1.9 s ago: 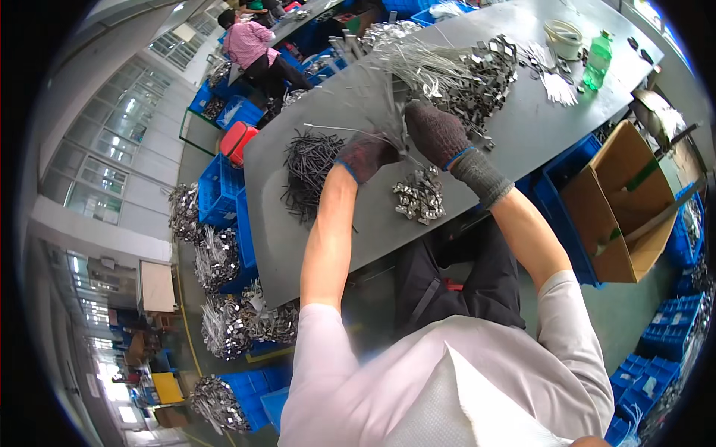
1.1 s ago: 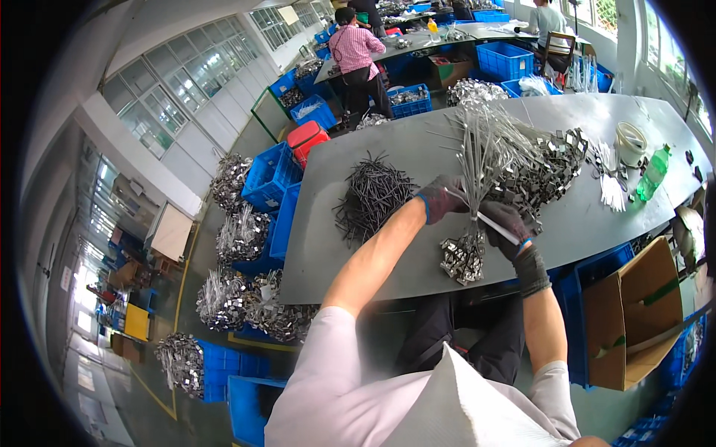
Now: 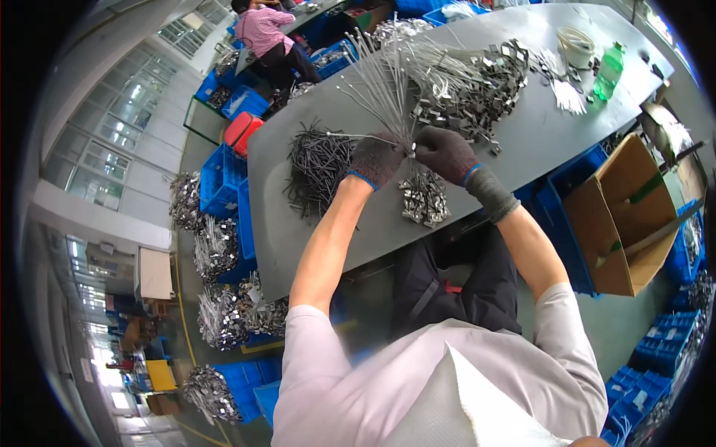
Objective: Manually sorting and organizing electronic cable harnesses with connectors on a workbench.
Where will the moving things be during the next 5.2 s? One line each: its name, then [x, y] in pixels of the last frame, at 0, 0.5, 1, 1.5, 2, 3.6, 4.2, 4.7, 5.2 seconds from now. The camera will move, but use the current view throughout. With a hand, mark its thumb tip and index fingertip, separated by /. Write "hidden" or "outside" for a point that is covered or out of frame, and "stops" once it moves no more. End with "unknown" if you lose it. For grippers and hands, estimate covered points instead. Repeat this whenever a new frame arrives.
bundle of white cables with metal connectors: [409, 151] [417, 154] [400, 163] [308, 165] [229, 233] [231, 157] stops
white cable with metal connector: hidden hidden hidden hidden hidden hidden hidden [481, 150] [463, 149]
left hand: [404, 152]/[401, 149] [404, 147]/[405, 157] [426, 141]/[421, 144] [246, 116]/[274, 124] [140, 173]/[136, 177] [291, 192]/[288, 197] [368, 223]/[361, 223] [379, 220]/[380, 225] [377, 222]/[377, 225]
right hand: [416, 148]/[420, 154] [439, 159]/[446, 156] [418, 178]/[418, 168] [479, 199]/[478, 194] [439, 207]/[436, 207] [408, 196]/[411, 190] [433, 207]/[433, 201] [484, 148]/[488, 148] [490, 162]/[490, 176]

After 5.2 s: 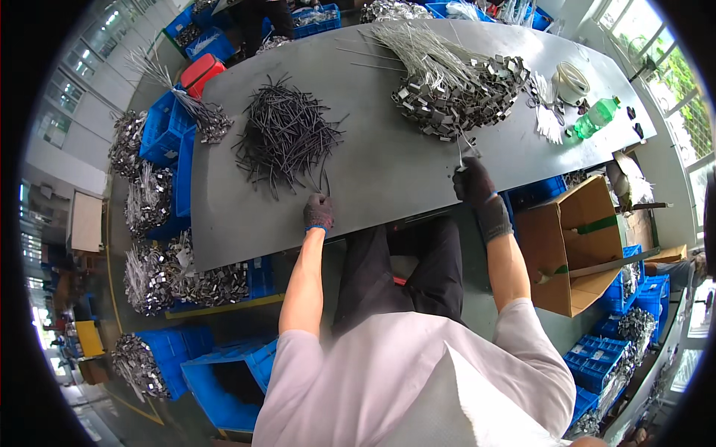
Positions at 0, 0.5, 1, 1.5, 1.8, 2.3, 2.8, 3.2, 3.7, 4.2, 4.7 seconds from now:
white cable with metal connector: [460, 145] [484, 224] [469, 211] [472, 220] [443, 116] [382, 112] [389, 102] stops
white cable with metal connector: hidden hidden hidden hidden hidden [476, 148] [481, 149] [493, 229] [449, 185] [448, 209] [421, 114]
black sleeve tube: [326, 183] [343, 178] [428, 140] [446, 140] [460, 169] [396, 145] [400, 140] stops
black sleeve tube: hidden hidden hidden hidden hidden hidden hidden [335, 174] [394, 110] [408, 113] [437, 174]
left hand: [335, 192]/[333, 194] [354, 192]/[354, 193] [452, 157]/[455, 161] [461, 161]/[459, 170] [469, 196]/[462, 205] [402, 163]/[399, 166] [327, 185]/[321, 186] [346, 185]/[348, 189] [427, 124]/[430, 130] [421, 133]/[423, 140] [450, 206]/[449, 207]
right hand: [475, 164]/[470, 178] [485, 311]/[486, 310] [480, 296]/[478, 293] [482, 308]/[481, 305] [471, 223]/[471, 219] [465, 161]/[467, 156] [476, 171]/[472, 169] [491, 311]/[490, 311] [478, 277]/[477, 275] [483, 285]/[483, 282] [453, 207]/[446, 208]

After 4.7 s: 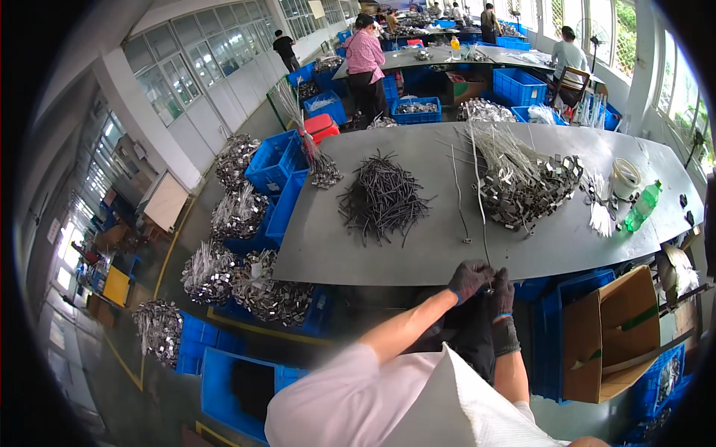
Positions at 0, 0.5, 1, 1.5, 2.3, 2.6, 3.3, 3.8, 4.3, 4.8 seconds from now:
white cable with metal connector: [480, 201] [453, 197] stops
white cable with metal connector: hidden hidden [526, 236] [529, 290] [507, 283] [505, 279] [472, 195] [464, 207] stops
white cable with metal connector: hidden hidden hidden hidden hidden hidden hidden [516, 216] [518, 233] [518, 319]
black sleeve tube: [486, 246] [459, 227] [445, 224] stops
black sleeve tube: hidden hidden hidden hidden [484, 201] [464, 191] [480, 229] [465, 233] stops
left hand: [492, 270]/[492, 272] [461, 243]/[460, 247] [405, 244]/[397, 245] [433, 241]/[435, 243] [494, 213]/[494, 216] [483, 207]/[485, 213] [481, 249]/[482, 254] [427, 210]/[422, 210] [411, 235]/[407, 235] [398, 242]/[395, 241]
right hand: [495, 274]/[490, 276] [490, 240]/[492, 240] [523, 241]/[530, 244] [514, 353]/[515, 354] [508, 371]/[508, 370] [507, 371]/[507, 370] [489, 242]/[483, 247] [515, 232]/[527, 224] [519, 286]/[518, 288] [501, 412]/[501, 411]

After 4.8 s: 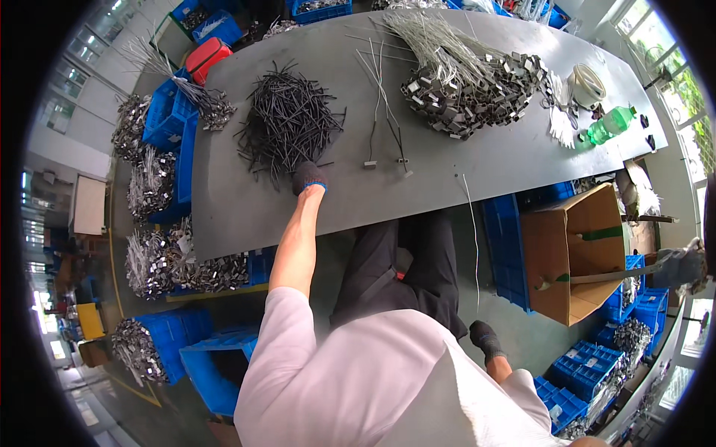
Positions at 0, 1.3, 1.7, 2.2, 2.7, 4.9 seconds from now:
white cable with metal connector: [475, 240] [446, 200] [424, 102] [369, 115] stops
white cable with metal connector: hidden hidden hidden [474, 131] [471, 144] [461, 178]
black sleeve tube: hidden [387, 121] [445, 164] [409, 155] [378, 148] [378, 148]
left hand: [316, 172]/[312, 171] [402, 131]/[402, 136] [451, 196]/[451, 200] [358, 156]/[351, 151] [317, 178]/[312, 174] [442, 148]/[446, 146]
right hand: [473, 330]/[472, 329] [474, 278]/[474, 276] [456, 195]/[461, 178] [466, 132]/[480, 121] [463, 152]/[480, 147] [465, 247]/[461, 238]

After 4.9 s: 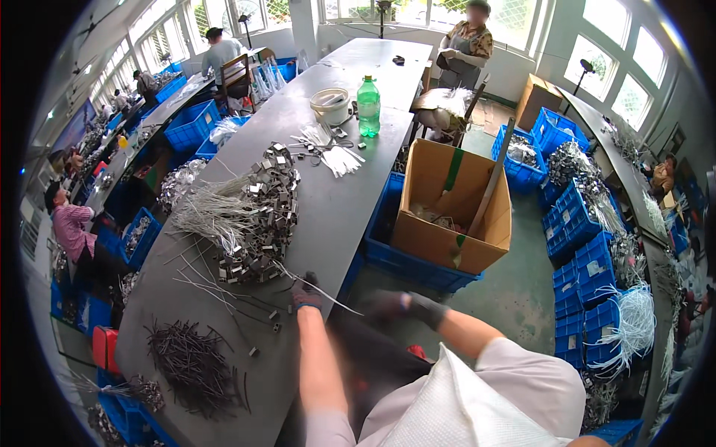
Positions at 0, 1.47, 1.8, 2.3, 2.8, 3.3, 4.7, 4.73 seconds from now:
white cable with metal connector: [319, 291] [280, 304] [244, 296] [239, 301] stops
white cable with metal connector: hidden hidden hidden [289, 276] [309, 268] [394, 304] [340, 330] [338, 331]
left hand: [298, 277]/[300, 273] [299, 303]/[302, 304] [306, 330]/[313, 328] [255, 363]/[248, 364] [254, 394]/[251, 398] [258, 388]/[259, 389] [254, 319]/[245, 320] [254, 319]/[245, 321]
right hand: [376, 321]/[368, 319] [369, 320]/[368, 319] [308, 330]/[300, 318] [304, 279]/[306, 260] [340, 289]/[342, 286] [465, 339]/[467, 338] [432, 325]/[434, 324] [432, 326]/[433, 324]

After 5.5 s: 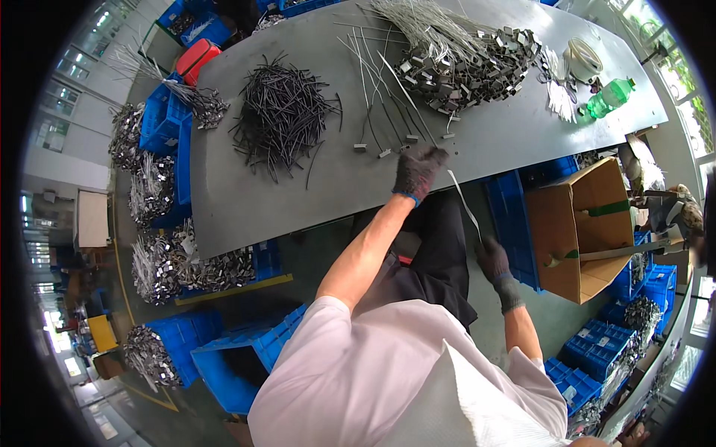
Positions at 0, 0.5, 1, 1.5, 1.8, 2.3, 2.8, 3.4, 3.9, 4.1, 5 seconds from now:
white cable with metal connector: [453, 179] [368, 95] [378, 95] [378, 95] [378, 95] [378, 95] hidden hidden hidden hidden hidden
white cable with metal connector: hidden hidden [456, 117] [462, 117] [476, 127] [479, 181] [454, 187] [430, 83] [396, 90] [378, 86] [379, 92]
black sleeve tube: [423, 125] [392, 132] [388, 119] [388, 119] [388, 119] hidden hidden hidden hidden hidden hidden
black sleeve tube: [340, 112] [340, 112] [340, 112] [346, 123] [333, 133] [350, 113] [372, 89] [436, 126] [420, 122] hidden hidden
left hand: [443, 157]/[442, 153] [414, 155]/[411, 166] [348, 125]/[337, 130] [350, 142]/[347, 145] [342, 147]/[343, 148] [447, 146]/[448, 147] [408, 106]/[412, 115] [440, 162]/[440, 164] [386, 142]/[377, 146] [376, 139]/[367, 136] [315, 178]/[317, 183]
right hand: [480, 245]/[480, 243] [442, 149]/[444, 143] [452, 130]/[457, 131] [457, 128]/[462, 126] [472, 156]/[476, 146] [484, 290]/[484, 285] [483, 275]/[483, 272] [439, 167]/[446, 149] [438, 135]/[447, 132] [402, 142]/[410, 135] [465, 171]/[461, 172]

